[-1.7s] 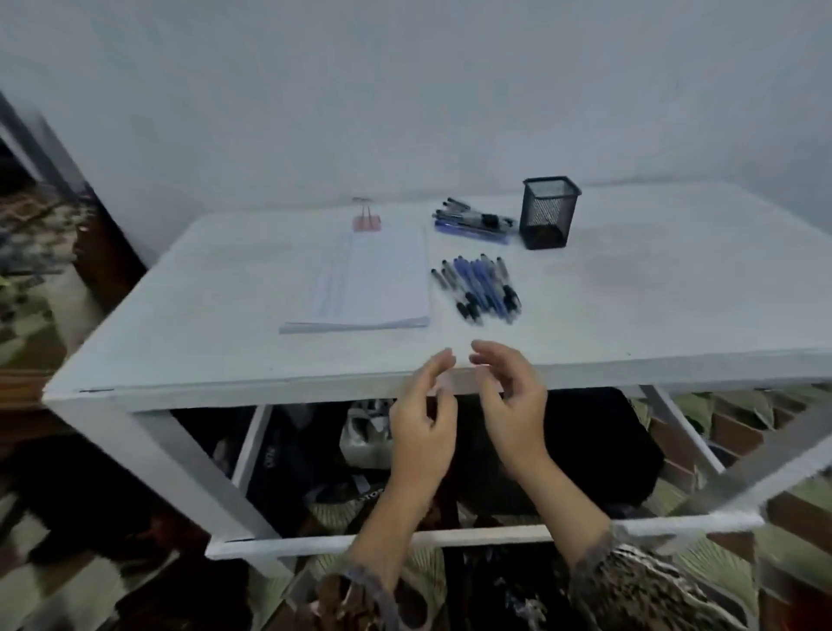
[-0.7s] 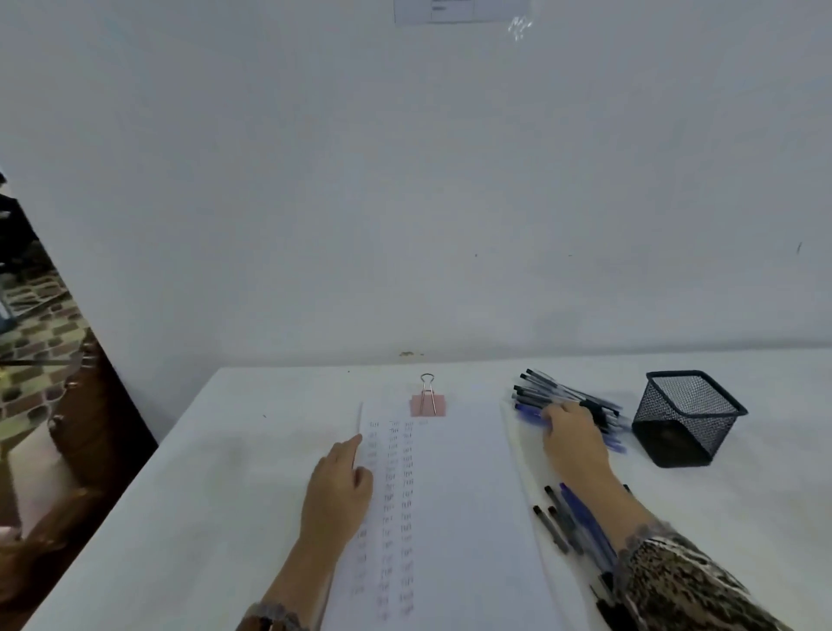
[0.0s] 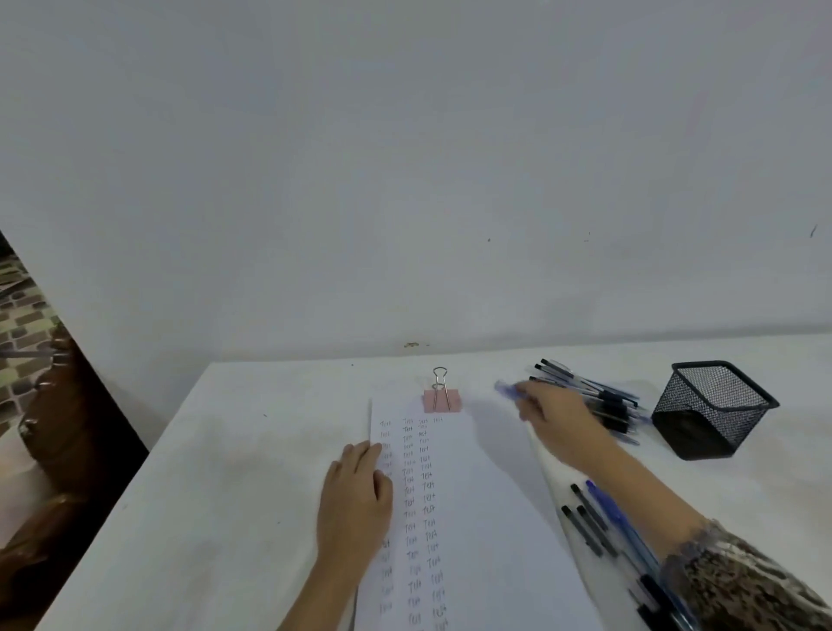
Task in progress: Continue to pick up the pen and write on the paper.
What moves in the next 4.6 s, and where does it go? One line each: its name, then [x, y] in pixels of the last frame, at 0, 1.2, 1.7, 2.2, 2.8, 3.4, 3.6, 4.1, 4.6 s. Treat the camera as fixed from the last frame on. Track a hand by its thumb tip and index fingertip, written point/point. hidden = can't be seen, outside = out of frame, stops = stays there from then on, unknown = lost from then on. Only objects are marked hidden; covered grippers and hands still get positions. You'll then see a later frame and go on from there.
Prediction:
translucent blue ballpoint pen: [553, 409] [491, 333] [490, 396] [473, 399] [478, 397] [480, 397] [492, 398] [504, 467] [500, 468]
blue pen cap: [510, 390] [423, 495] [423, 495] [423, 495] [423, 495] [423, 495] [423, 495] [423, 488] [420, 488]
left hand: [374, 466]/[376, 436] [373, 467]/[375, 437] [373, 466]/[375, 434] [374, 466]/[375, 434] [374, 465]/[374, 432] [373, 466]/[373, 433] [376, 460]/[377, 432] [426, 491]/[430, 480] [428, 487]/[433, 477]
right hand: [515, 396]/[506, 403] [470, 368]/[483, 357] [455, 407]/[483, 403] [434, 409]/[462, 413] [437, 405]/[465, 416] [447, 405]/[476, 409] [459, 406]/[485, 404] [466, 451]/[499, 479] [490, 434]/[498, 477]

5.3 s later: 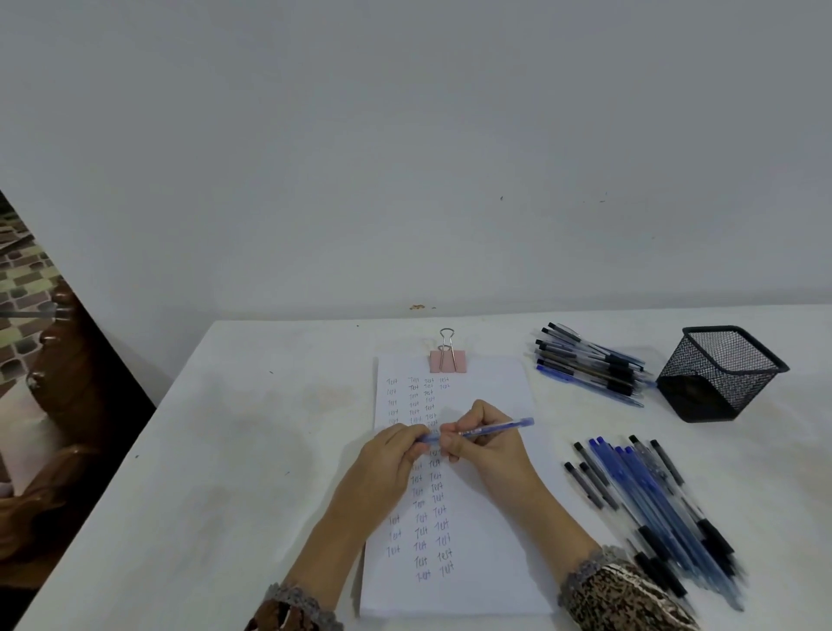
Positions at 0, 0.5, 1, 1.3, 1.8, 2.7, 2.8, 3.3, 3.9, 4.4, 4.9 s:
translucent blue ballpoint pen: [481, 431] [473, 441] [600, 441] [658, 496] hidden hidden hidden hidden hidden hidden hidden
blue pen cap: [428, 438] [427, 433] [580, 409] hidden hidden hidden hidden hidden hidden hidden hidden
blue retractable pen: [589, 385] [589, 385] [589, 385] [589, 385] [588, 387] [503, 385] [506, 378] [491, 350] [479, 360] [483, 360] [487, 360]
left hand: [425, 437]/[430, 431] [412, 431]/[427, 425] [390, 435]/[380, 409] stops
right hand: [441, 440]/[463, 434] [444, 440]/[439, 429] [597, 430]/[590, 417] [635, 478]/[650, 470] [579, 383]/[581, 387] [547, 360]/[522, 387] [560, 344]/[519, 371] [457, 358]/[472, 351] [444, 379]/[473, 370] [447, 375]/[477, 372] [456, 370]/[482, 372]

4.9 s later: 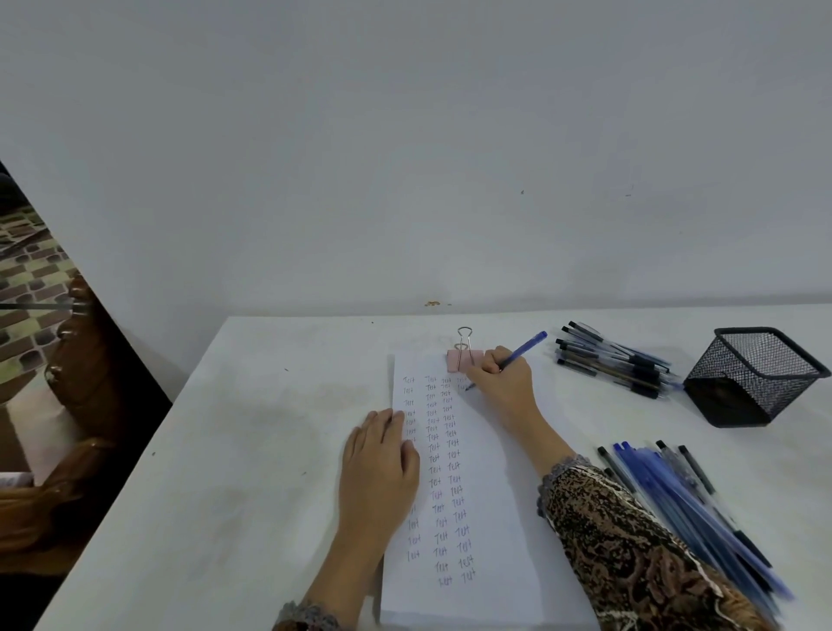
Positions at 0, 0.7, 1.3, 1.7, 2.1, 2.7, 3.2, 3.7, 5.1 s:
blue retractable pen: [507, 360] [521, 381] [572, 399] [702, 499] hidden hidden hidden hidden hidden
brown retractable pen: hidden hidden hidden hidden hidden [606, 309] [550, 392] [536, 363] [502, 367]
left hand: [404, 438]/[398, 408] [393, 429]/[396, 404] [392, 430]/[387, 397] stops
right hand: [474, 370]/[502, 373] [519, 350]/[510, 366] [565, 365]/[548, 376] [660, 472]/[672, 468] [619, 365]/[617, 367] [608, 319]/[594, 309] [598, 366]/[574, 395] [561, 342]/[512, 340] [472, 387]/[492, 381]

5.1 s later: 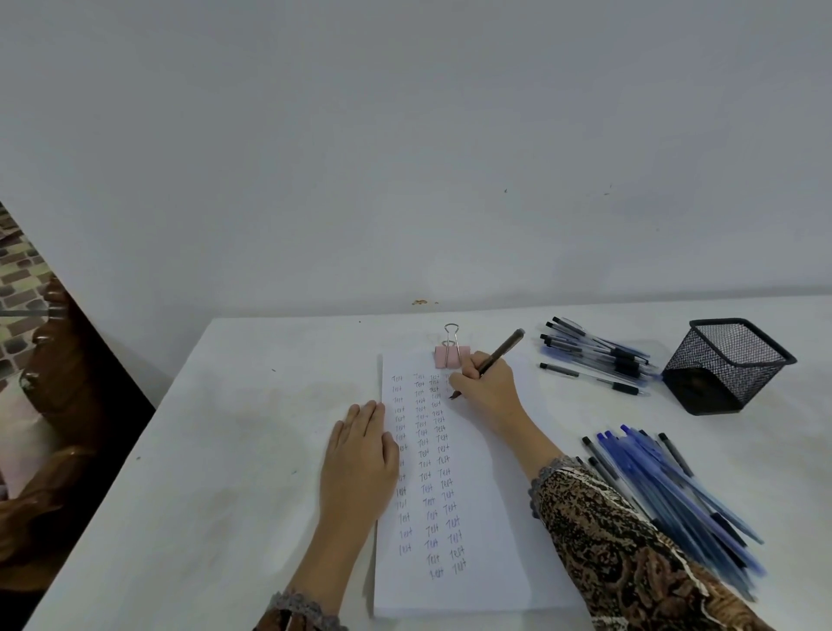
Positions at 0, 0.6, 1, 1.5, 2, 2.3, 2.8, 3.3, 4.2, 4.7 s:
brown retractable pen: [489, 362] [491, 361] [495, 362] [514, 363] [527, 365] [528, 384] [528, 384] [565, 424] outside outside
left hand: [382, 425]/[376, 393] [382, 425]/[375, 391] [381, 424]/[376, 391] [381, 425]/[375, 392] [381, 426]/[375, 392] [382, 425]/[376, 394] [388, 432]/[378, 404] [382, 474]/[382, 440] outside outside
right hand: [460, 382]/[480, 376] [461, 383]/[482, 377] [465, 380]/[483, 377] [493, 336]/[501, 357] [538, 351]/[535, 346] [557, 363]/[543, 368] [534, 352]/[523, 355] [520, 422]/[536, 412] outside outside

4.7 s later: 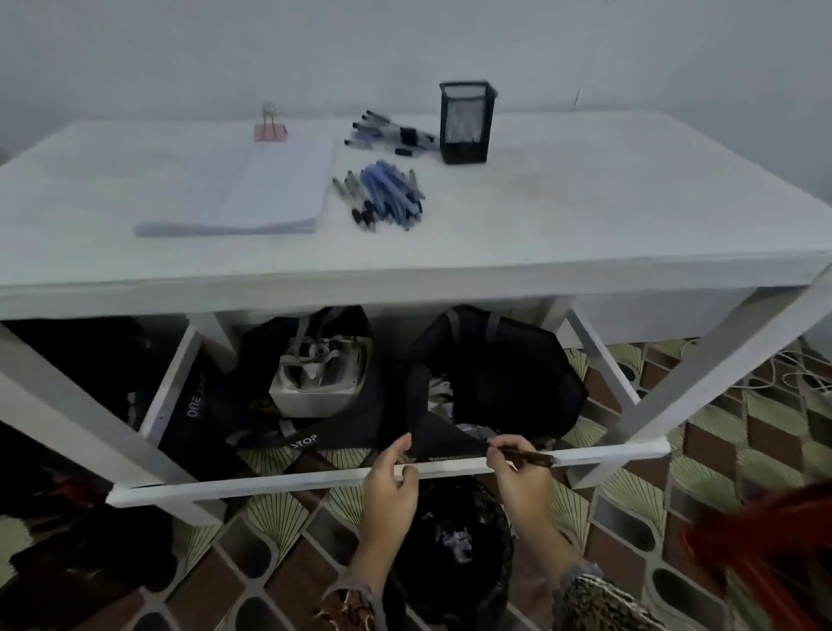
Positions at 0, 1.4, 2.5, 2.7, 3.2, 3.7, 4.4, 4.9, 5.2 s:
clear pen with black grip: [381, 147] [381, 147] [381, 147] [379, 144] [321, 78] [296, 122] [285, 122] stops
left hand: [411, 465]/[413, 434] [408, 447]/[412, 422] [172, 139]/[170, 118] [179, 156]/[180, 136] [190, 162]/[201, 148] stops
right hand: [488, 453]/[487, 448] [434, 427]/[427, 424] [342, 129]/[335, 125] [372, 136]/[371, 131] [324, 46]/[311, 61] [315, 75]/[303, 85] [269, 142]/[273, 113] stops

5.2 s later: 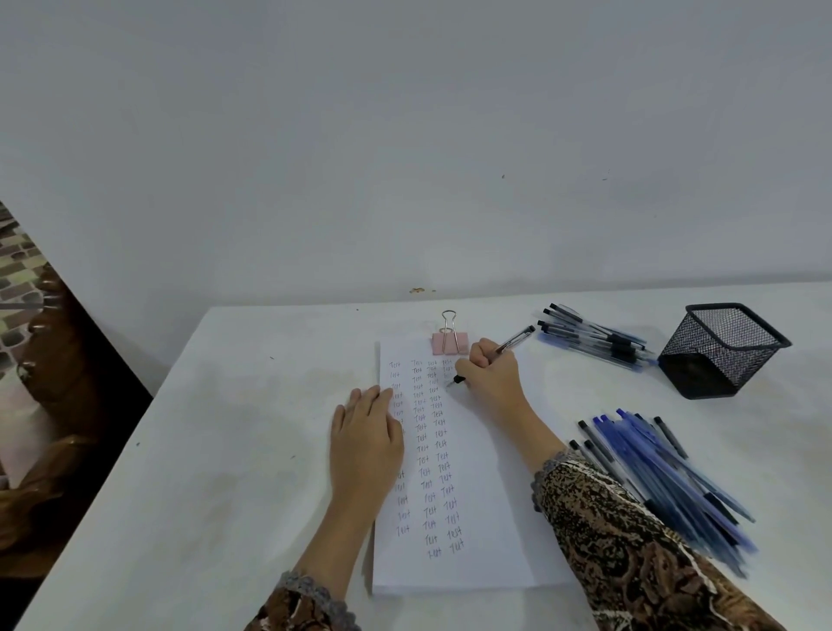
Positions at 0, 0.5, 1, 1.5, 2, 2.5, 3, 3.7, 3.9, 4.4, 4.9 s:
clear pen with black grip: [493, 355] [492, 356] [498, 353] [508, 353] [500, 392] [563, 406] [627, 484] [619, 499] stops
clear pen with black grip: hidden hidden hidden hidden hidden hidden hidden hidden [589, 326] [596, 300] [513, 374]
right hand: [465, 373]/[489, 362] [465, 372]/[489, 361] [470, 368]/[493, 362] [483, 335]/[504, 350] [501, 361]/[479, 380] [543, 377]/[544, 379] [605, 443]/[620, 423] [612, 343]/[612, 350] [591, 329]/[581, 325] [577, 289]/[573, 286] [571, 336]/[535, 357]

